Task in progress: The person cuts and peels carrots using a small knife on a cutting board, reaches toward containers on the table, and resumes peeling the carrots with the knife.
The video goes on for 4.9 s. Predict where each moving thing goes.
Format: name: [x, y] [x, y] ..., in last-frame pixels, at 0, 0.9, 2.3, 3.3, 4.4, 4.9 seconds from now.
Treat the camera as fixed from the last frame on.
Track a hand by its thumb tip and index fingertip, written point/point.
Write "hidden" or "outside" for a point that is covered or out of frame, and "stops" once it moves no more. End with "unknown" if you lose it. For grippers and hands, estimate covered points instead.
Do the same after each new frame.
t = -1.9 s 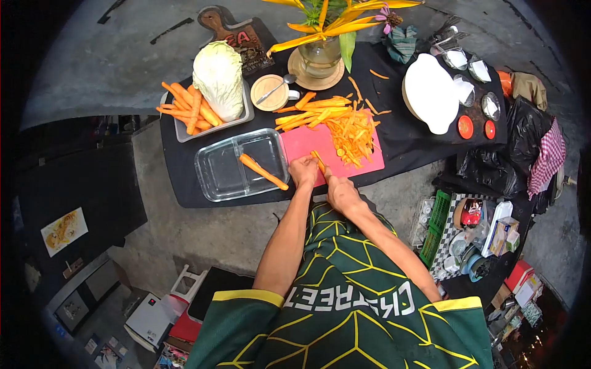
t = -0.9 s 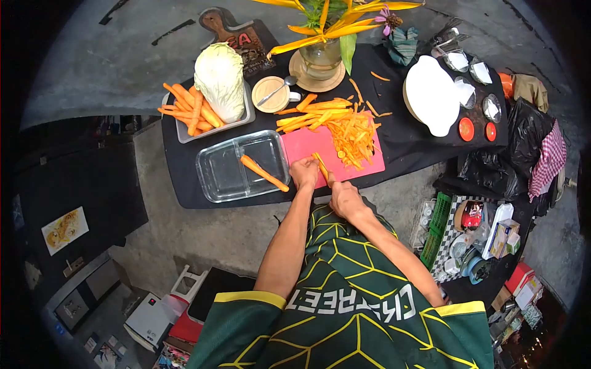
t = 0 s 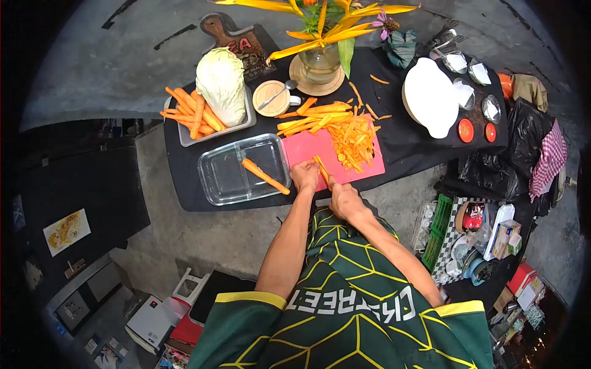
small knife with blue handle: [327, 177] [331, 175] [329, 176] [330, 175] [341, 179] [351, 179]
peeled carrot piece: [322, 169] [324, 168] [322, 166] [322, 164] [330, 171] [335, 168]
right hand: [336, 198]/[333, 177] [338, 200]/[336, 174] [339, 199]/[336, 176] [342, 192]/[333, 173] [356, 194]/[343, 174] [367, 198]/[353, 178]

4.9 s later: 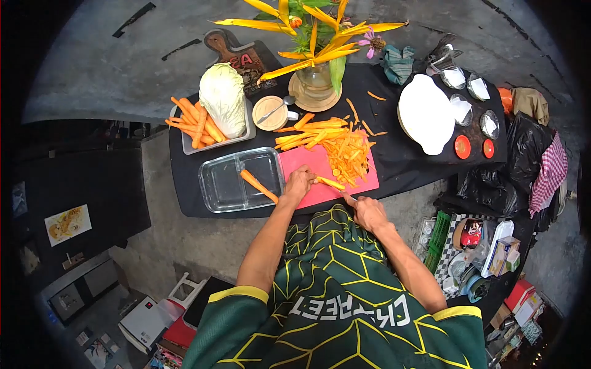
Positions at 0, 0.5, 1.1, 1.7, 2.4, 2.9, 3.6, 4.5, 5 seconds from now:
small knife with blue handle: [344, 194] [340, 190] [340, 191] [330, 191] [333, 194] [337, 191] [334, 189] [335, 195] [330, 190]
left hand: [314, 179]/[317, 176] [314, 181]/[315, 177] [312, 181]/[314, 177] [310, 179]/[313, 179] [309, 181]/[312, 180] [312, 180]/[316, 176] [311, 167]/[310, 173] stops
right hand: [358, 213]/[345, 192] [358, 208]/[343, 189] [355, 208]/[342, 190] [340, 201]/[333, 189] [345, 212]/[335, 193] [350, 207]/[339, 190] [344, 202]/[336, 186] [339, 205]/[335, 192] [338, 209]/[333, 189]

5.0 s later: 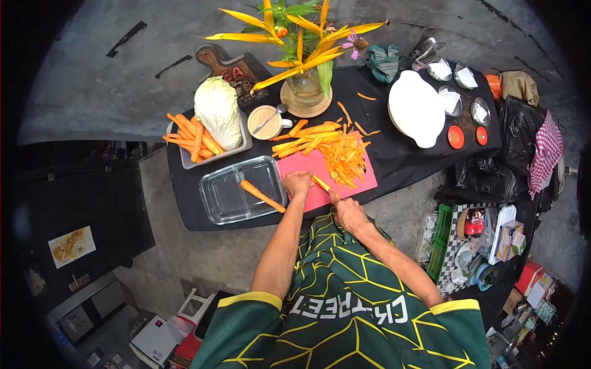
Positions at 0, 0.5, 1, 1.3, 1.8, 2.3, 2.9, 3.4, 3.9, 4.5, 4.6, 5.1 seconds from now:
small knife with blue handle: [330, 192] [330, 189] [340, 198] [342, 197] [341, 197] [341, 199] [336, 196] [339, 198] [331, 194] stops
left hand: [310, 172]/[309, 175] [311, 172]/[309, 176] [311, 176]/[307, 176] [315, 184]/[316, 177] [317, 185]/[316, 180] [313, 185]/[314, 182] [311, 184]/[314, 182] [315, 185]/[316, 185] [307, 183]/[307, 182] stops
right hand: [339, 211]/[332, 191] [342, 199]/[334, 187] [350, 212]/[342, 197] [352, 211]/[345, 196] [350, 211]/[343, 197] [353, 214]/[345, 198] [345, 209]/[339, 193] [350, 213]/[344, 198] [341, 212]/[334, 191] [344, 209]/[335, 192] stops

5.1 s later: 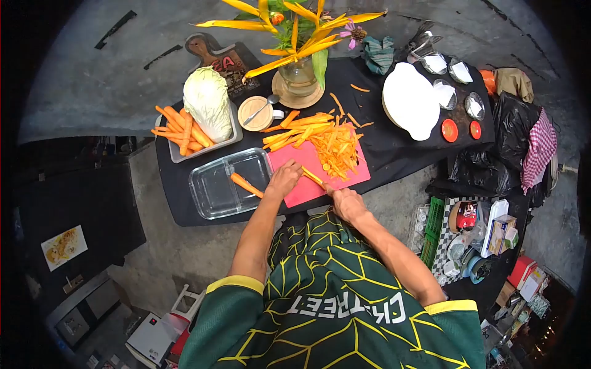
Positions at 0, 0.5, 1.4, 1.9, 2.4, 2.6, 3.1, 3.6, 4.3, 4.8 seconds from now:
right hand: [339, 201]/[328, 184] [340, 208]/[331, 189] [345, 208]/[336, 188] [338, 189]/[329, 177] [332, 200]/[324, 182] [333, 200]/[325, 181] [346, 197]/[337, 183] [346, 195]/[338, 184] [340, 202]/[332, 184] [339, 199]/[331, 183]

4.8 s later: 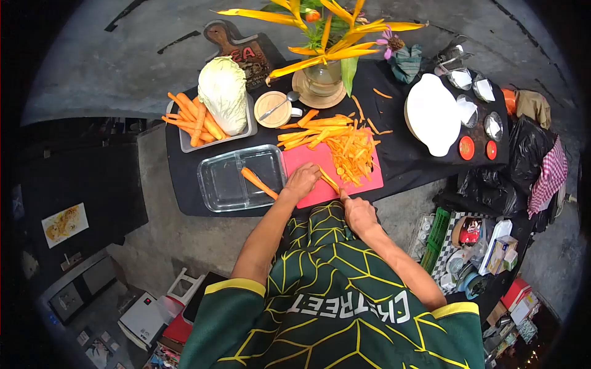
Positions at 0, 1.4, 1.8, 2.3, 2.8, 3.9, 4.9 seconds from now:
right hand: [350, 207]/[344, 189] [355, 217]/[349, 198] [350, 219]/[345, 196] [354, 213]/[347, 193] [349, 209]/[344, 189] [348, 200]/[353, 199] [344, 192]/[349, 192]

